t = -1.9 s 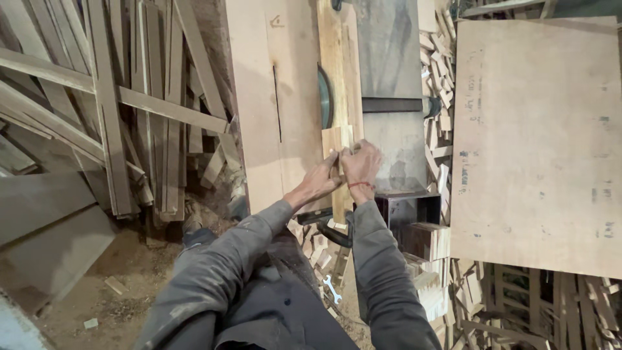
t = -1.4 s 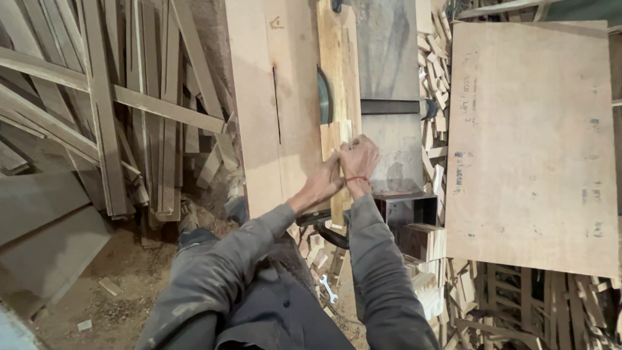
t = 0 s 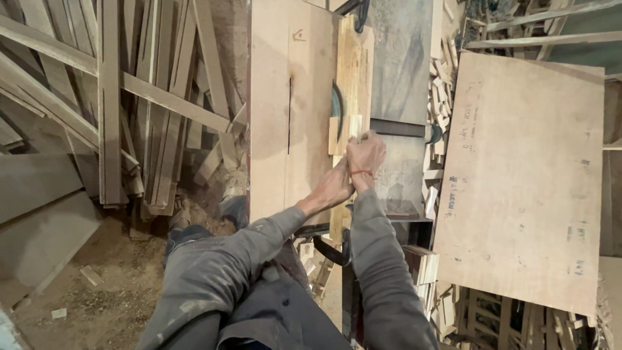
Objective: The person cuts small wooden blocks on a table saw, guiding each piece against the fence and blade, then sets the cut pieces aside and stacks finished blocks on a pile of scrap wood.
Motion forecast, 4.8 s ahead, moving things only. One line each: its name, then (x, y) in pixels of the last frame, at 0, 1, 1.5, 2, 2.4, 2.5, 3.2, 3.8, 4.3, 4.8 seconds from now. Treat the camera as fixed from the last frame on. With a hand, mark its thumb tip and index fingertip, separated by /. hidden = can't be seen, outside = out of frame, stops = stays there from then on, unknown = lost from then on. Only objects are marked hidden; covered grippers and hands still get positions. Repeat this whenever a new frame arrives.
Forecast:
square striped wooden block: (349, 133) (327, 202) (317, 223) (340, 230) (352, 201) (350, 194) (343, 178) (345, 159) (346, 151) (348, 141)
left hand: (353, 183)/(350, 147) (321, 236)/(324, 221) (292, 232)/(311, 215) (319, 238)/(311, 230) (332, 221)/(338, 200) (336, 221)/(338, 196) (342, 215)/(340, 189) (344, 194)/(343, 169) (348, 198)/(344, 167) (350, 189)/(344, 156)
right hand: (353, 138)/(360, 141) (344, 236)/(340, 227) (366, 265)/(376, 252) (347, 242)/(349, 236) (358, 211)/(365, 206) (357, 204)/(363, 199) (352, 184)/(357, 187) (354, 164)/(359, 166) (354, 154)/(359, 158) (355, 143)/(360, 146)

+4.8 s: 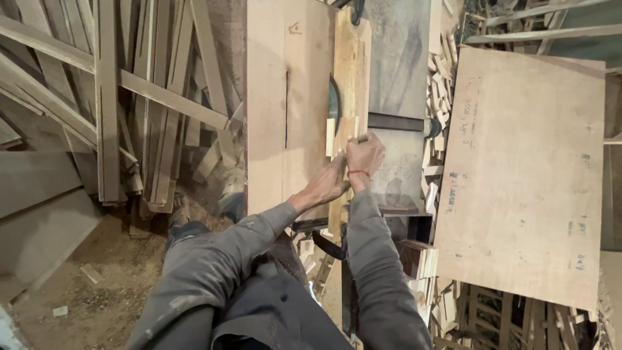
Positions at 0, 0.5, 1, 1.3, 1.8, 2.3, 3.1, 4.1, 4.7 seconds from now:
square striped wooden block: (345, 134) (347, 126) (352, 103) (357, 148) (327, 236) (319, 234) (327, 134) (344, 183) (343, 166)
left hand: (348, 183)/(342, 150) (352, 175)/(349, 139) (326, 200)/(330, 185) (301, 194)/(300, 173) (308, 233)/(316, 220) (311, 245)/(311, 228) (325, 149)/(323, 139) (338, 209)/(342, 181) (346, 210)/(342, 178)
right hand: (352, 136)/(357, 140) (353, 128)/(358, 131) (352, 104)/(358, 107) (372, 150)/(375, 150) (334, 241)/(334, 232) (332, 240)/(332, 229) (342, 254)/(342, 242) (351, 191)/(359, 187) (351, 172)/(356, 171)

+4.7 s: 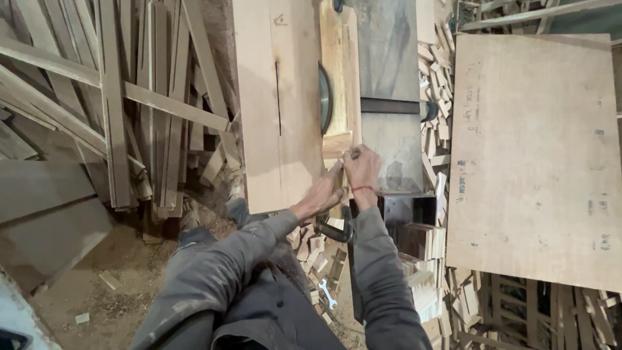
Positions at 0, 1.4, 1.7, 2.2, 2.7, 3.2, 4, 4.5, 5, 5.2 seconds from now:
square striped wooden block: (337, 147) (335, 120) (335, 118) (339, 114) (339, 105) (335, 182) (327, 184) (338, 166) (339, 159) (339, 152)
left hand: (343, 189)/(337, 159) (348, 161)/(341, 128) (351, 156)/(342, 127) (352, 151)/(343, 125) (355, 139)/(347, 114) (323, 189)/(323, 168) (318, 192)/(319, 190) (324, 185)/(326, 165) (340, 196)/(338, 166) (341, 191)/(337, 162)
right hand: (346, 152)/(351, 151) (343, 126)/(351, 123) (343, 126)/(350, 123) (344, 121)/(350, 119) (341, 107)/(349, 104) (353, 187)/(353, 176) (343, 215)/(343, 206) (350, 168)/(353, 164) (347, 164)/(353, 164) (345, 157)/(352, 158)

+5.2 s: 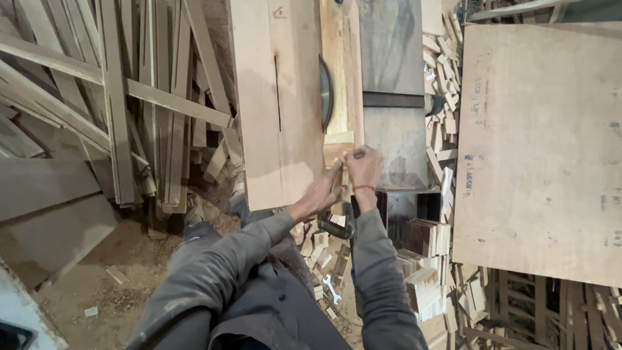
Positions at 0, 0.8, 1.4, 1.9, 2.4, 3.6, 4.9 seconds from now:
square striped wooden block: (339, 148) (336, 122) (336, 117) (337, 115) (337, 111) (329, 173) (322, 272)
left hand: (341, 187)/(338, 158) (342, 163)/(339, 133) (347, 162)/(343, 125) (349, 155)/(343, 123) (353, 150)/(343, 118) (312, 182)/(311, 179) (311, 267)/(309, 255)
right hand: (346, 153)/(353, 154) (345, 125)/(351, 126) (344, 120)/(352, 121) (345, 117)/(351, 117) (344, 113)/(351, 114) (349, 204)/(353, 193) (321, 289)/(321, 277)

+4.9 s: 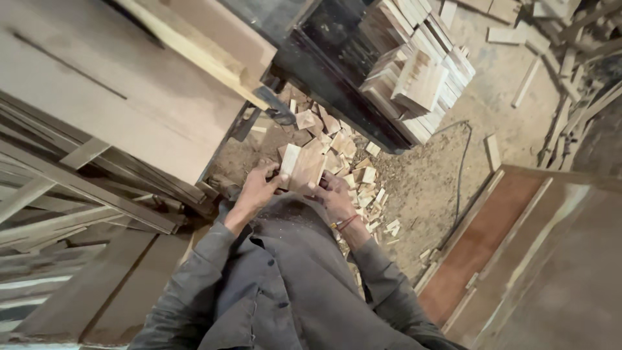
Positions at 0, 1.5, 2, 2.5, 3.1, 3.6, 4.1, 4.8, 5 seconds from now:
square striped wooden block: (302, 169) (373, 187) hidden hidden hidden hidden hidden hidden hidden
wooden block with pale edge: (420, 82) (420, 82) (420, 82) (427, 72) (312, 125) (267, 134) (234, 92) (223, 94) (212, 69)
left hand: (286, 176)/(280, 166) (322, 168)/(320, 157) (311, 168)/(309, 158) (309, 167)/(306, 156) (313, 153)/(306, 139) (240, 148)/(249, 138) (216, 129)/(200, 114) (194, 117)/(195, 108) (202, 113)/(187, 96)
right hand: (311, 184)/(308, 172) (365, 196)/(362, 188) (412, 147)/(417, 142) (418, 84)/(450, 64) (313, 164)/(323, 105) (278, 137)/(271, 127) (235, 99)/(240, 85) (217, 107)/(208, 87) (207, 79)/(202, 58)

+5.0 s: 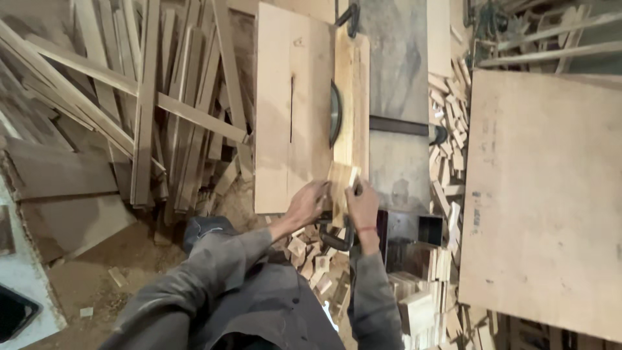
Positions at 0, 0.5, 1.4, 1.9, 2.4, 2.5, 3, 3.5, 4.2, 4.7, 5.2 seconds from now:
wooden block with pale edge: (343, 183) (343, 166) (342, 149) (343, 142) (343, 135) (343, 132) (346, 119) (351, 96) (305, 122) (320, 150) (338, 183)
left hand: (324, 194)/(326, 180) (337, 189)/(340, 171) (344, 178)/(338, 151) (348, 176)/(343, 146) (346, 176)/(347, 142) (346, 174)/(349, 140) (345, 161)/(348, 127) (315, 191)/(320, 176) (296, 120)/(290, 117) (307, 152)/(319, 140) (315, 187)/(315, 176)
right hand: (347, 187)/(354, 178) (350, 169)/(355, 169) (349, 152)/(357, 154) (350, 142)/(356, 143) (349, 133)/(357, 134) (349, 131)/(357, 132) (350, 117)/(356, 120) (351, 91)/(360, 92) (342, 194)/(352, 177) (340, 205)/(348, 190) (347, 191)/(351, 187)

